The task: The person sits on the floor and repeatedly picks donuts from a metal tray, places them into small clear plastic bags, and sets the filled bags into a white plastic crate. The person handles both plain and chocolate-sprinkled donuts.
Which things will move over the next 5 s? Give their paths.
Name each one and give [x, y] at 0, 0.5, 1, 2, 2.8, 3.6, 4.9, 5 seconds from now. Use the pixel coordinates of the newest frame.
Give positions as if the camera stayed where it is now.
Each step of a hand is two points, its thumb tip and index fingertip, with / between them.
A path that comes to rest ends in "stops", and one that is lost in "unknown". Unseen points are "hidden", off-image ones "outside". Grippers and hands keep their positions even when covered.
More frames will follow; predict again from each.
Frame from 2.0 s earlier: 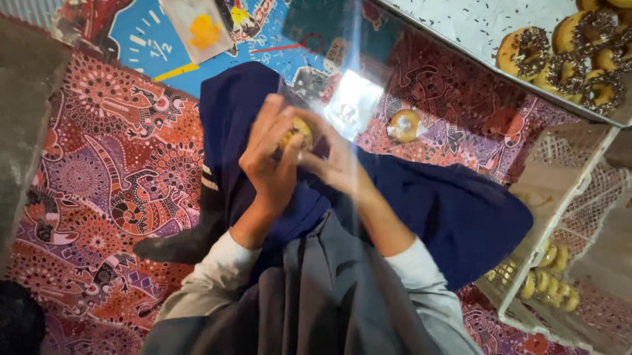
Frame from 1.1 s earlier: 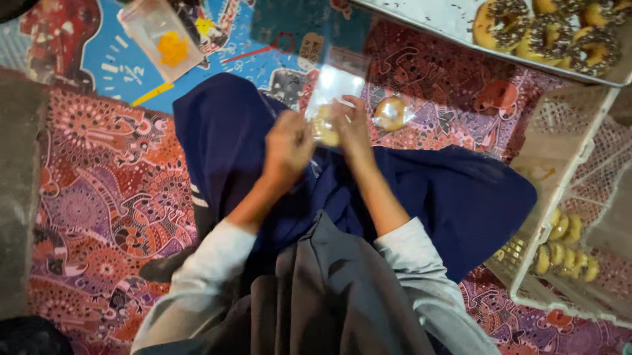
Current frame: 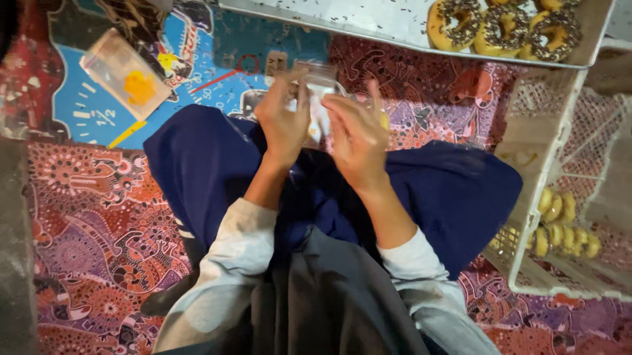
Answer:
chocolate-sprinkled donut: [454, 23] [454, 23] outside [266, 101] [213, 213] [227, 190] [366, 119] [367, 119]
clear bag with yellow logo: [311, 108] [285, 89] [270, 78] [237, 82] [210, 210] [224, 190] [366, 119] [367, 120]
left hand: [308, 84]/[302, 69] [284, 72]/[272, 60] [242, 62]/[265, 59] [229, 84]/[247, 50] [189, 199]/[196, 194] [186, 207]/[181, 190] [352, 116]/[352, 120] [358, 119]/[357, 124]
right hand: [330, 102]/[329, 86] [369, 102]/[364, 93] [389, 36]/outside [266, 125]/[272, 78] [218, 200]/[224, 187] [244, 190]/[237, 161] [378, 111]/[387, 98] [377, 111]/[384, 93]

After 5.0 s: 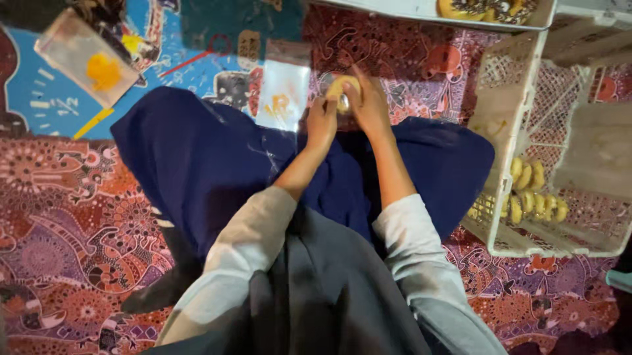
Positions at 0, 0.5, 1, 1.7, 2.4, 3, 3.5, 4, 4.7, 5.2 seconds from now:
donut in clear bag: [347, 91] [374, 92] [597, 180] [553, 174] hidden hidden hidden hidden hidden hidden
donut in clear bag: [344, 92] [376, 95] [584, 178] [549, 173] hidden hidden hidden hidden hidden hidden
chocolate-sprinkled donut: [341, 95] [364, 101] [572, 178] [545, 174] hidden hidden hidden hidden hidden hidden
chocolate-sprinkled donut: outside outside outside outside outside outside outside outside [364, 43] [314, 14]
clear bag with yellow logo: [341, 95] [364, 101] [572, 178] [545, 174] hidden hidden hidden hidden hidden hidden
clear bag with yellow logo: hidden hidden [282, 85] [273, 86] [284, 81] [367, 79] [381, 25] [314, 34] [286, 4] outside
left hand: [331, 95]/[331, 100] [353, 109]/[357, 99] [289, 76]/[286, 63] [269, 76]/[268, 72] [277, 65]/[276, 64] [369, 83]/[373, 39] [370, 66]/[354, 24] outside outside outside
right hand: [350, 85]/[357, 67] [371, 100]/[374, 71] [566, 177]/[623, 162] [536, 177]/[574, 162] [526, 146]/[522, 158] [392, 89]/[396, 67] [374, 91]/[381, 57] outside [360, 64]/[373, 2] [314, 44]/outside

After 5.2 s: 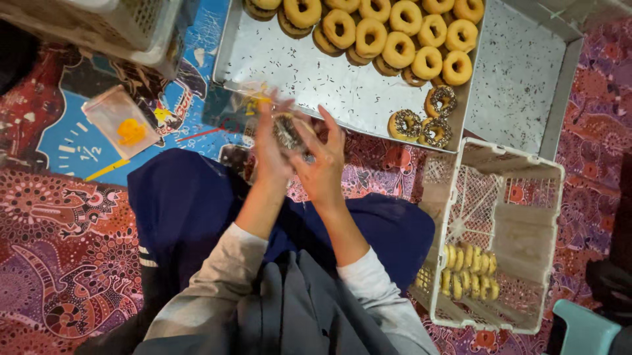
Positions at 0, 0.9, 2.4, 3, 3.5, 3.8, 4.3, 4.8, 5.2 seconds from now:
chocolate-sprinkled donut: [289, 132] [219, 204] [206, 215] [225, 195] [324, 184] stops
clear bag with yellow logo: [265, 111] [224, 200] [206, 209] [225, 197] [324, 184] [325, 183] stops
clear bag with yellow logo: hidden hidden hidden hidden [285, 171] [290, 167] [294, 165] [305, 142] [293, 144]
left hand: [262, 109]/[276, 92] [203, 194]/[214, 191] [175, 206]/[182, 201] [205, 203]/[203, 208] [276, 165]/[282, 155] [290, 167]/[288, 156] [286, 154]/[285, 149] [291, 153]/[292, 138] [276, 125]/[281, 125]
right hand: [288, 150]/[299, 118] [238, 195]/[235, 189] [215, 198]/[209, 194] [246, 194]/[249, 193] [330, 171]/[336, 161] [299, 162]/[303, 155] [307, 158]/[305, 148] [297, 167]/[299, 148] [390, 133]/[420, 114]

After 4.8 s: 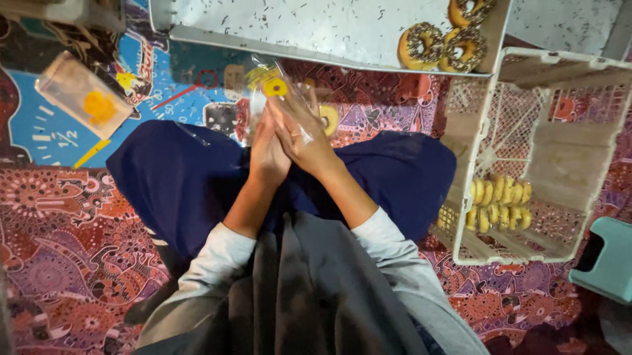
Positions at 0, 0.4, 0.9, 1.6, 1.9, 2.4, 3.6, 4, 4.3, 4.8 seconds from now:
chocolate-sprinkled donut: [422, 46] [429, 44] [363, 26] [219, 123] [199, 186] [174, 210] [165, 173] [263, 141] [328, 117] [317, 125]
clear bag with yellow logo: [276, 91] [261, 96] [238, 90] [217, 115] [204, 182] [175, 199] [168, 172] [264, 140] [328, 117] [317, 125]
left hand: [261, 109]/[263, 85] [232, 75]/[239, 74] [201, 79]/[223, 74] [227, 157]/[191, 118] [184, 194]/[184, 181] [156, 196]/[163, 188] [145, 197]/[153, 202] [246, 152]/[241, 154] [280, 71]/[264, 64] [285, 92]/[281, 90]
right hand: [271, 126]/[269, 100] [394, 57]/[437, 20] [353, 56]/[378, 12] [224, 143]/[227, 97] [207, 187]/[197, 170] [160, 206]/[146, 196] [187, 164]/[193, 168] [267, 126]/[270, 117] [340, 107]/[338, 103] [303, 98]/[303, 87]

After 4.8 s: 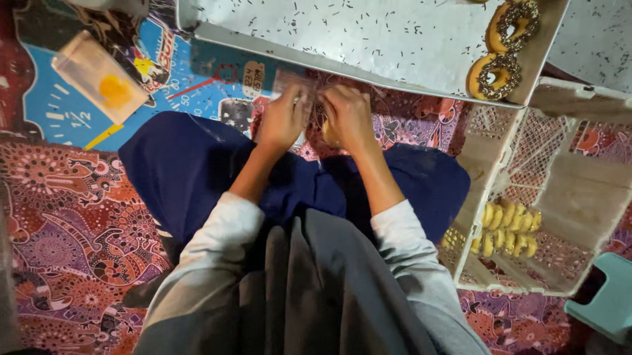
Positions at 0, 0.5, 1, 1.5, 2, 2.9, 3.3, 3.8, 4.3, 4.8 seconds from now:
chocolate-sprinkled donut: [495, 77] [495, 77] [484, 75] [373, 97] [250, 107] [168, 211] [167, 211] [185, 188] [243, 171] [269, 159]
clear bag with yellow logo: [301, 104] [312, 100] [276, 96] [246, 79] [224, 82] [156, 213] [157, 209] [178, 188] [240, 171] [270, 159]
left hand: [305, 96]/[301, 93] [316, 133]/[314, 131] [251, 83]/[258, 84] [210, 73]/[237, 66] [237, 103]/[256, 78] [156, 204]/[159, 191] [145, 214]/[143, 201] [147, 196]/[156, 193] [203, 186]/[204, 180] [266, 166]/[250, 141]
right hand: [324, 105]/[324, 93] [321, 128]/[318, 105] [470, 40]/[540, 11] [368, 128]/[387, 68] [247, 124]/[256, 77] [164, 219]/[146, 211] [205, 197]/[193, 163] [189, 171]/[180, 170] [261, 164]/[265, 172] [291, 161]/[298, 149]

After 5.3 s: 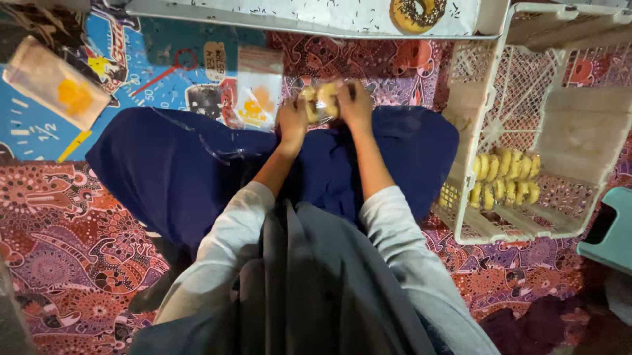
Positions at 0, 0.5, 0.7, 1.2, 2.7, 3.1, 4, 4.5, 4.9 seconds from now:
chocolate-sprinkled donut: [339, 99] [314, 98] [305, 106] [563, 157] hidden hidden hidden hidden hidden
chocolate-sprinkled donut: [326, 101] [309, 100] [299, 110] [558, 159] hidden hidden hidden hidden hidden
chocolate-sprinkled donut: [311, 105] [304, 103] [296, 115] [551, 162] hidden hidden hidden hidden hidden
chocolate-sprinkled donut: [418, 10] [418, 10] [418, 10] [418, 10] [418, 10] [418, 10] [262, 75] [200, 144] [176, 202]
clear bag with yellow logo: [339, 99] [314, 98] [305, 106] [564, 157] hidden hidden hidden hidden hidden
clear bag with yellow logo: [326, 101] [309, 100] [299, 110] [558, 159] hidden hidden hidden hidden hidden
clear bag with yellow logo: [311, 105] [304, 103] [296, 115] [551, 162] hidden hidden hidden hidden hidden
clear bag with yellow logo: hidden hidden hidden [288, 94] [274, 97] [271, 72] [225, 58] [179, 144] [170, 188]
left hand: [298, 89]/[299, 95] [303, 97]/[296, 88] [305, 121]/[281, 88] [295, 87]/[288, 76] [262, 84]/[249, 61] [267, 70]/[246, 44] [178, 59]/[204, 22] [208, 166]/[203, 153] [150, 187]/[156, 176]
right hand: [338, 84]/[343, 83] [336, 91]/[330, 81] [342, 87]/[347, 69] [518, 146]/[536, 142] [311, 104]/[304, 83] [295, 104]/[295, 83] [260, 102]/[268, 56] [228, 147]/[209, 123] [168, 197]/[178, 191]

